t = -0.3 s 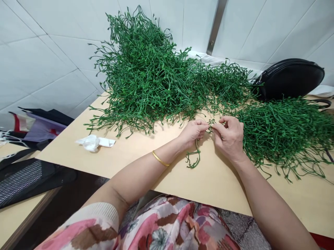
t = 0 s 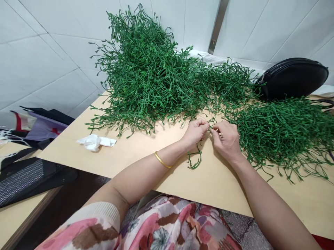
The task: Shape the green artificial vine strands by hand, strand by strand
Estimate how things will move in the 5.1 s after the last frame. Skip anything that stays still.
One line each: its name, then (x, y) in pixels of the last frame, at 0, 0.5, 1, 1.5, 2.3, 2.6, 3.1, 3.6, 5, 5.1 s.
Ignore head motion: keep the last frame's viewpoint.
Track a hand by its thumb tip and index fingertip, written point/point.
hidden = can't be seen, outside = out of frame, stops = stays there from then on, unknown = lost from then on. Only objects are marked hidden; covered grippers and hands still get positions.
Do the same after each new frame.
green artificial vine strand: (197, 156) (197, 156) (197, 157) (190, 156) (195, 155) (196, 156) (200, 158) (202, 162) (191, 159) (190, 160)
green artificial vine strand: (211, 126) (212, 126) (214, 126) (213, 126) (212, 123) (212, 124) (214, 130) (234, 146) (217, 134) (217, 134)
left hand: (210, 125)/(207, 128) (213, 127)/(209, 130) (214, 128)/(210, 132) (213, 131)/(210, 134) (214, 126)/(209, 129) (215, 129)/(212, 131) (215, 131)/(212, 133) (216, 130)/(209, 131) (216, 130)/(215, 134) (215, 130)/(217, 132)
right hand: (213, 130)/(211, 131) (212, 129)/(212, 131) (215, 128)/(216, 136) (214, 129)/(214, 135) (219, 128)/(213, 128) (215, 127)/(211, 127) (216, 129)/(213, 133) (243, 127)/(242, 138) (217, 127)/(217, 131) (216, 128)/(216, 129)

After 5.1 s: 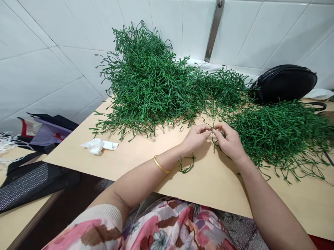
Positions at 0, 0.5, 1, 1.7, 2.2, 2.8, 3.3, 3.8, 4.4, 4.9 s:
green artificial vine strand: (189, 162) (193, 160) (195, 162) (199, 165) (197, 161) (194, 164) (195, 164) (200, 161) (203, 160) (225, 163)
green artificial vine strand: (214, 136) (214, 137) (210, 139) (210, 130) (201, 134) (212, 133) (234, 132) (222, 154) hidden hidden
left hand: (212, 133)/(214, 135) (212, 131)/(212, 131) (211, 132)/(212, 131) (209, 132)/(207, 131) (206, 129)/(203, 128) (207, 134)/(208, 137) (209, 136)/(209, 138) (204, 124)/(203, 127) (199, 117)/(199, 123) (201, 121)/(202, 125)
right hand: (213, 131)/(213, 132) (214, 128)/(213, 131) (207, 129)/(208, 134) (210, 134)/(208, 135) (204, 143)/(201, 146) (214, 137)/(211, 140) (245, 118)/(244, 119) (229, 154)/(228, 146) (199, 158)/(202, 158) (231, 179)/(226, 177)

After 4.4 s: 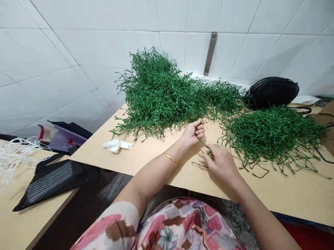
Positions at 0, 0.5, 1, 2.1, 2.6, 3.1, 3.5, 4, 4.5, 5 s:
green artificial vine strand: (208, 154) (226, 153) (224, 152) hidden hidden hidden hidden hidden hidden hidden
green artificial vine strand: hidden hidden hidden (186, 73) (207, 94) (215, 103) (215, 134) stops
small tangle of green vine strands: hidden hidden hidden hidden hidden hidden (205, 119) (205, 119) (204, 123) (209, 126)
left hand: (202, 118)/(203, 123) (204, 122)/(205, 126) (208, 130)/(209, 133) (199, 126)/(197, 123) (201, 128)/(199, 127) (194, 121)/(195, 111) (184, 107)/(186, 99) (184, 119)/(189, 114) (195, 111)/(198, 111) (190, 104)/(207, 92)
right hand: (204, 152)/(206, 153) (232, 164)/(228, 165) (239, 165)/(232, 160) (196, 73)/(198, 81) (214, 96)/(217, 105) (220, 102)/(221, 111) (220, 136)/(221, 143) (209, 147)/(211, 153) (208, 120)/(202, 114) (218, 124)/(213, 122)

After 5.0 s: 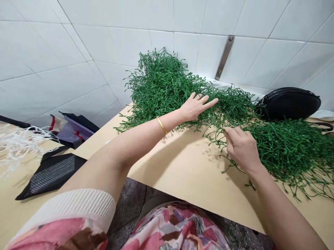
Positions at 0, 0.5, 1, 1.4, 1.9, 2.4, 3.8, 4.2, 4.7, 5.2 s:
small tangle of green vine strands: (217, 136) (209, 150) (207, 156) (199, 158) (203, 148) (211, 154) (208, 149) (211, 145) (209, 141) (217, 149)
left hand: (198, 109)/(218, 99) (198, 137)/(196, 142) (210, 135)/(208, 142) (201, 141)/(197, 142) (204, 146)/(201, 146) (199, 150)/(201, 155) (210, 141)/(209, 140) (209, 137)/(206, 135) (208, 138)/(206, 136) (210, 143)/(215, 146)
right hand: (228, 135)/(222, 132) (211, 149)/(212, 142) (211, 145)/(210, 148) (209, 145)/(210, 145) (211, 145)/(206, 141) (210, 149)/(210, 150) (217, 145)/(212, 146) (227, 138)/(223, 140) (212, 143)/(209, 144) (219, 140)/(217, 141)

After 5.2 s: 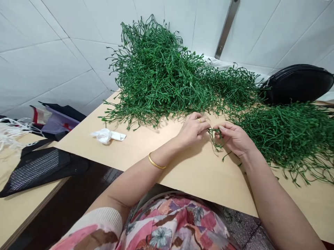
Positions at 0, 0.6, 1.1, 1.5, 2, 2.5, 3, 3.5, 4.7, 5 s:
small tangle of green vine strands: (215, 137) (212, 136) (208, 137) (208, 136) (208, 139) (209, 141) (209, 132) stops
left hand: (207, 131)/(213, 134) (211, 131)/(212, 133) (204, 131)/(208, 134) (205, 130)/(206, 133) (203, 133)/(207, 133) (204, 136)/(207, 139) (209, 128)/(206, 127) (208, 131)/(206, 132) stops
right hand: (217, 128)/(215, 128) (215, 129)/(215, 131) (210, 132)/(210, 132) (211, 132)/(207, 127) (212, 134)/(206, 128) (212, 131)/(213, 138) (212, 126)/(210, 125) (210, 130)/(211, 130) (216, 130)/(214, 130) (219, 127)/(221, 127)

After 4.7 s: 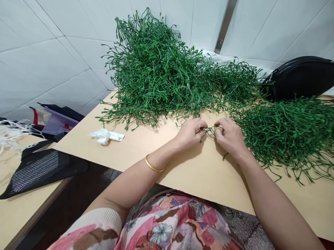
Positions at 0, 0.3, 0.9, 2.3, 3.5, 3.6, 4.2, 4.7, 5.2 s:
small tangle of green vine strands: (210, 131) (209, 133) (211, 137) (210, 132) (206, 137) (194, 135) (203, 136) (207, 136) (211, 140)
left hand: (203, 130)/(206, 132) (204, 128)/(206, 132) (209, 130)/(207, 137) (207, 125)/(204, 131) (209, 127)/(205, 128) (203, 122)/(199, 123) (209, 129)/(207, 130) (211, 129)/(208, 132) (207, 132)/(207, 136)
right hand: (216, 129)/(214, 128) (219, 126)/(221, 125) (213, 128)/(215, 137) (211, 130)/(208, 129) (217, 125)/(220, 129) (230, 120)/(232, 128) (207, 130)/(205, 130) (210, 126)/(213, 131) (208, 134)/(213, 141)

